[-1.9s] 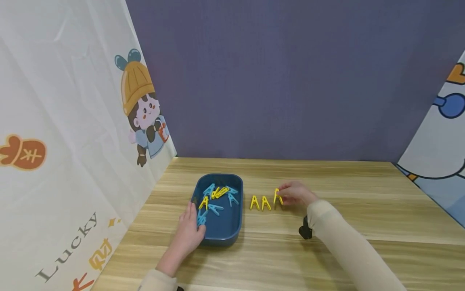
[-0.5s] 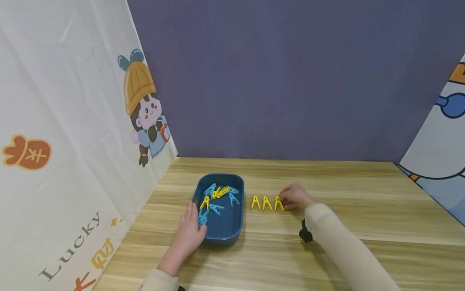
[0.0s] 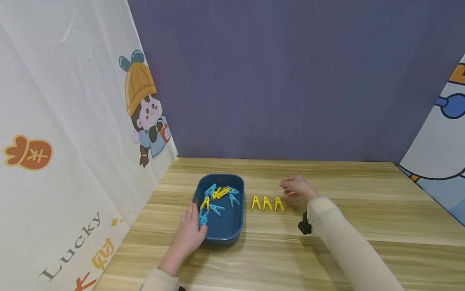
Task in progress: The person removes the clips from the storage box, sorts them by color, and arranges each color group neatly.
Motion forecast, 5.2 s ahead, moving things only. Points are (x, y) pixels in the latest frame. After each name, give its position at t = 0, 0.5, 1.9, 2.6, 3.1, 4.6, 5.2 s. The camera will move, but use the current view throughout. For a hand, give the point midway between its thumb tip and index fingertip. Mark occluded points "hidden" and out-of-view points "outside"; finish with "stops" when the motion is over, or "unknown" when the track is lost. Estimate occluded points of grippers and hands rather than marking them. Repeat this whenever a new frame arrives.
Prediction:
right hand: (284, 185) (278, 178) (234, 170) (218, 180) (212, 188) (206, 206) (208, 205)

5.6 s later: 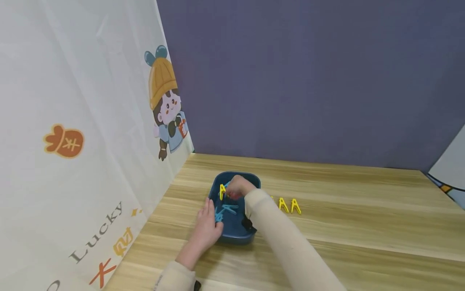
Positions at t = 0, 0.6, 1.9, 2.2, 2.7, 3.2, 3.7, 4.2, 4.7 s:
yellow clothes clip: (222, 191) (236, 177) (276, 169) (285, 172) (297, 181) (305, 192) (307, 202) (308, 206) (307, 207)
right hand: (228, 195) (241, 182) (281, 173) (290, 176) (303, 184) (310, 197) (312, 206) stops

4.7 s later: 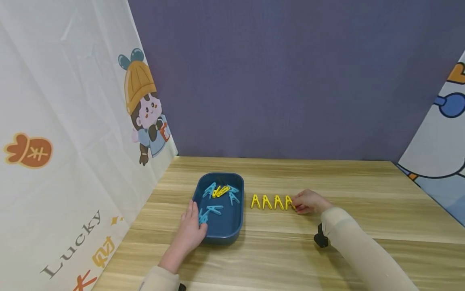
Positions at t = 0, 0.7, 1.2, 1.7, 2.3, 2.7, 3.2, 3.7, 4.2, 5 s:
right hand: (295, 205) (296, 204) (290, 187) (276, 174) (255, 164) (242, 165) (231, 169) (224, 177) (221, 184) (223, 192)

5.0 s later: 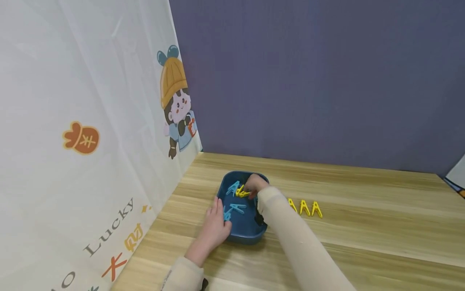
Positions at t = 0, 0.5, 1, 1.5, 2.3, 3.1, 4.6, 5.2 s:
yellow clothes clip: (243, 194) (243, 198) (242, 187) (248, 175) (265, 170) (292, 173) (330, 203) (328, 209)
right hand: (247, 191) (247, 196) (245, 185) (249, 178) (267, 171) (296, 173) (332, 205) (330, 210)

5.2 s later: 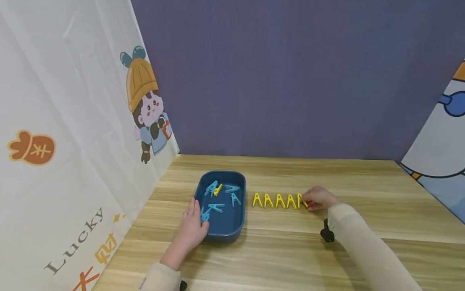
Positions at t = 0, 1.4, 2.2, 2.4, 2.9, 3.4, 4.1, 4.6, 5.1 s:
right hand: (304, 201) (300, 186) (266, 172) (258, 172) (238, 173) (224, 178) (220, 189) (218, 191) (219, 195)

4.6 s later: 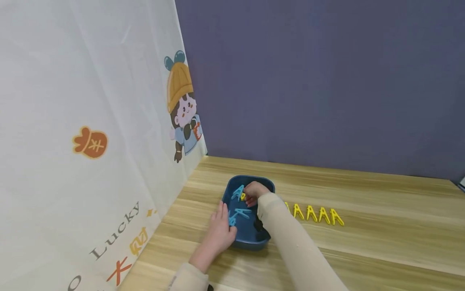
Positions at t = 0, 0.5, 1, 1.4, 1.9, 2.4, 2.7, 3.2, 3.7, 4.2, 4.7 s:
yellow clothes clip: (243, 196) (241, 197) (242, 193) (242, 187) (243, 178) (251, 175) (262, 178) (280, 178) (297, 178) (316, 181) (336, 189)
right hand: (245, 195) (246, 199) (248, 198) (244, 192) (244, 179) (253, 175) (265, 177) (282, 178) (299, 179) (320, 181) (339, 190)

